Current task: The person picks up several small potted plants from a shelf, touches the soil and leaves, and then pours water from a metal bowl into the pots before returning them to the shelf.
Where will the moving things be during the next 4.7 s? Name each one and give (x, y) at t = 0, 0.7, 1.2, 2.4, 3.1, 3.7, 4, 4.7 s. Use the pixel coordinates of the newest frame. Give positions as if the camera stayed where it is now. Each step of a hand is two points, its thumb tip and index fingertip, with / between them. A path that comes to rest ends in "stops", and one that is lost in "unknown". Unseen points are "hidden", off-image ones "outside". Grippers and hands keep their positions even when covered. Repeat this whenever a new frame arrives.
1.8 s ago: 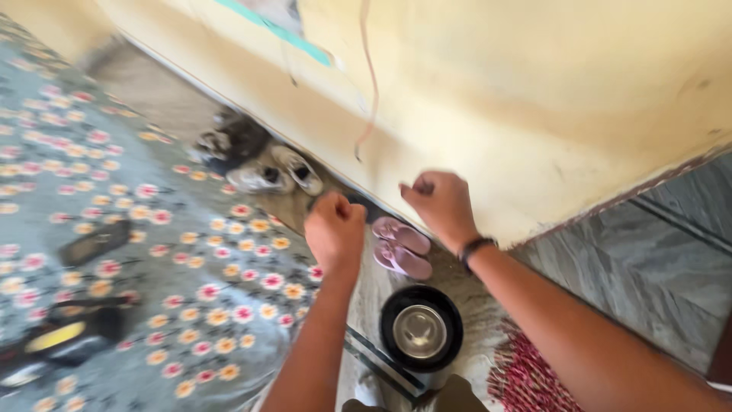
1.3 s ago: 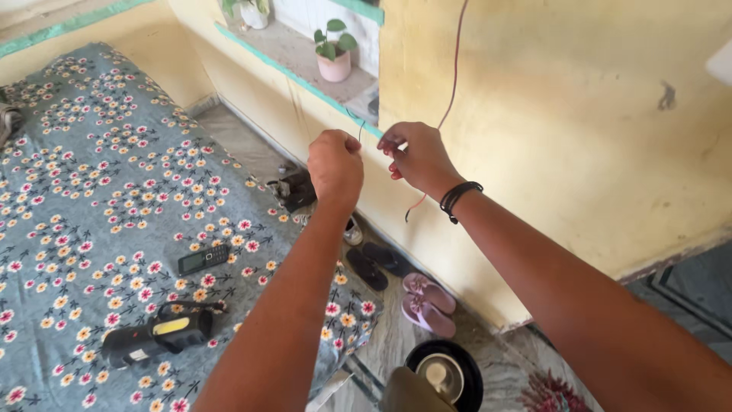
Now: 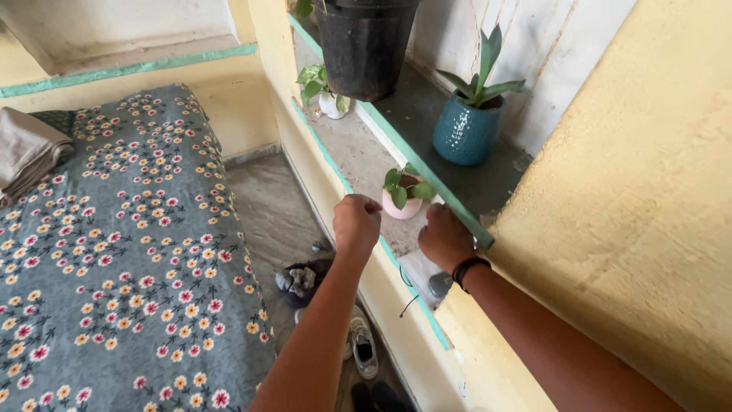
pink pot with broad-leaved plant: (401, 199) (401, 199) (401, 199) (408, 214) (384, 189) (350, 99) (351, 41) (351, 37)
left hand: (374, 213)/(377, 210) (372, 209)/(373, 202) (358, 178)/(357, 175) (389, 187)/(395, 183) (373, 186)/(385, 178) (342, 85)/(363, 89) (341, 26)/(368, 31) (333, 69)/(367, 5)
right hand: (429, 227)/(432, 217) (420, 217)/(428, 204) (414, 195)/(432, 183) (432, 220)/(434, 222) (412, 184)/(407, 191) (324, 132)/(389, 97) (329, 68)/(387, 24) (340, 77)/(405, 30)

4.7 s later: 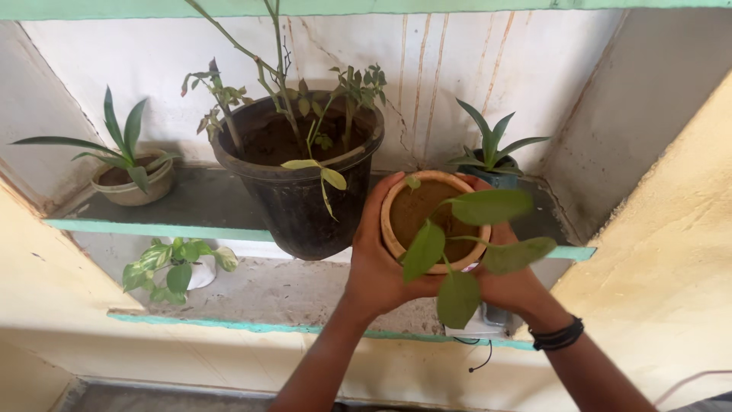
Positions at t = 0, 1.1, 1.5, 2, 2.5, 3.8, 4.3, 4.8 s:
pink pot with broad-leaved plant: (435, 227) (416, 213) (419, 206) (415, 216) (418, 218) (427, 208) (434, 197) (439, 199)
left hand: (457, 280)/(400, 174) (452, 241)/(378, 175) (453, 234)/(384, 171) (449, 239)/(382, 183) (456, 243)/(381, 183) (460, 242)/(388, 165) (474, 213)/(383, 171) (475, 210)/(387, 172)
right hand: (434, 276)/(465, 175) (440, 257)/(442, 201) (445, 244)/(446, 190) (467, 226)/(452, 186) (479, 211)/(469, 172) (469, 235)/(443, 174) (444, 240)/(456, 157) (432, 232)/(452, 179)

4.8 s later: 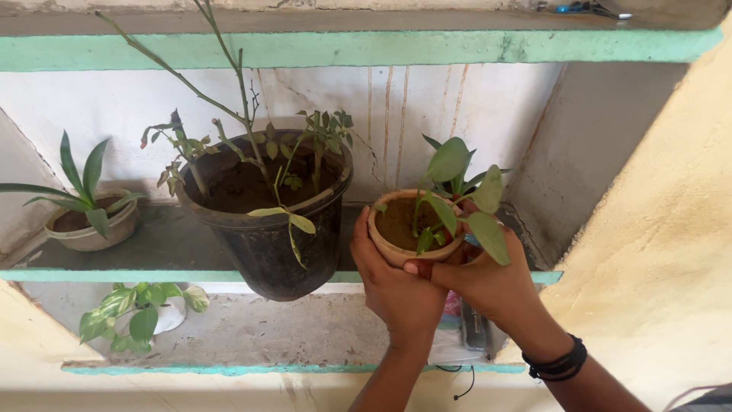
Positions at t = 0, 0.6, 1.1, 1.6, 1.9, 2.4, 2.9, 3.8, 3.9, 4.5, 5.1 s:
pink pot with broad-leaved plant: (415, 232) (415, 240) (414, 259) (397, 271) (417, 255) (510, 196) outside outside outside outside outside
left hand: (450, 244)/(363, 209) (455, 255)/(365, 214) (446, 311)/(380, 216) (426, 323)/(373, 212) (453, 299)/(390, 192) (554, 228)/(443, 112) outside outside outside outside outside
right hand: (410, 270)/(427, 215) (416, 276)/(440, 239) (426, 313)/(437, 223) (445, 321)/(417, 216) (465, 255)/(463, 216) (577, 129)/(529, 100) outside outside outside outside outside

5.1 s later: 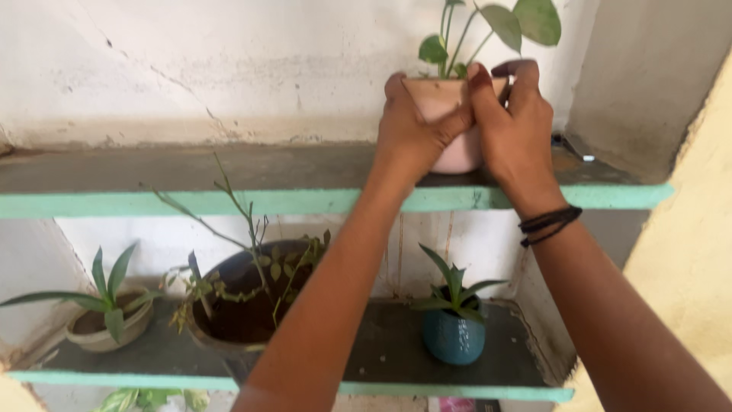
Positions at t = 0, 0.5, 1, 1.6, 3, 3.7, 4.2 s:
pink pot with broad-leaved plant: (453, 124) (458, 107) (458, 107) (458, 107) (458, 107) (458, 107) (456, 113)
teal ceramic pot with spiky plant: (453, 333) (453, 333) (453, 333) (455, 325) (456, 318) stops
left hand: (481, 108)/(402, 77) (480, 138)/(411, 90) (472, 307)/(382, 257) (480, 349)/(442, 296) (474, 346)/(423, 295) (470, 91)/(356, 64) (483, 123)/(422, 84)
right hand: (477, 72)/(498, 81) (513, 84)/(523, 63) (487, 271)/(484, 258) (487, 326)/(475, 289) (486, 293)/(491, 285) (496, 102)/(558, 45) (459, 95)/(476, 78)

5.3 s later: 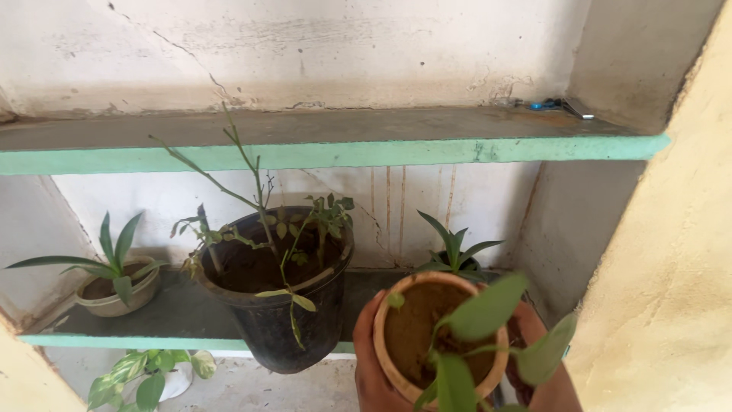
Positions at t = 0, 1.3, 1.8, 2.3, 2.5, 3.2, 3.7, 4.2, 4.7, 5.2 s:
pink pot with broad-leaved plant: (440, 346) (403, 315) (400, 306) (401, 297) (408, 288) (418, 297) stops
teal ceramic pot with spiky plant: (455, 272) (455, 272) (457, 281) (484, 290) (490, 286) (481, 288) stops
left hand: (462, 359)/(379, 288) (431, 330)/(362, 280) (426, 325)/(360, 279) (430, 317)/(365, 275) (437, 307)/(370, 268) (258, 312)/(212, 288) (239, 316)/(253, 292) (306, 312)/(311, 298) (308, 324)/(306, 315) (308, 336)/(300, 328)
right hand: (467, 338)/(479, 288) (480, 317)/(466, 275) (434, 301)/(493, 259) (463, 302)/(523, 266) (468, 308)/(529, 276) (340, 298)/(346, 252) (330, 326)/(333, 293) (352, 324)/(340, 299) (327, 319)/(326, 300) outside/(456, 401)

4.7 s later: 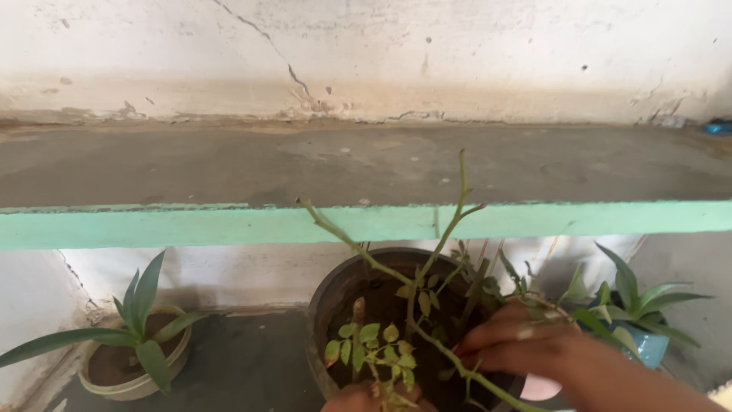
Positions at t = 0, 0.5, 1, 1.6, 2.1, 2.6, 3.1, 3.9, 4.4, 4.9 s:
left hand: (424, 389)/(415, 374) outside/(420, 399) (415, 390)/(403, 389) (392, 386)/(393, 370) (335, 351)/(353, 322) (318, 357)/(351, 300) (327, 408)/(391, 343) (331, 404)/(359, 382) (330, 409)/(381, 379) (322, 389)/(356, 338)
right hand: outside/(471, 372) outside (555, 404)/(541, 391) (502, 384)/(486, 367) (513, 378)/(472, 294) (502, 353)/(429, 298) (492, 358)/(431, 313) (518, 395)/(471, 354) outside/(438, 381) outside/(421, 376)

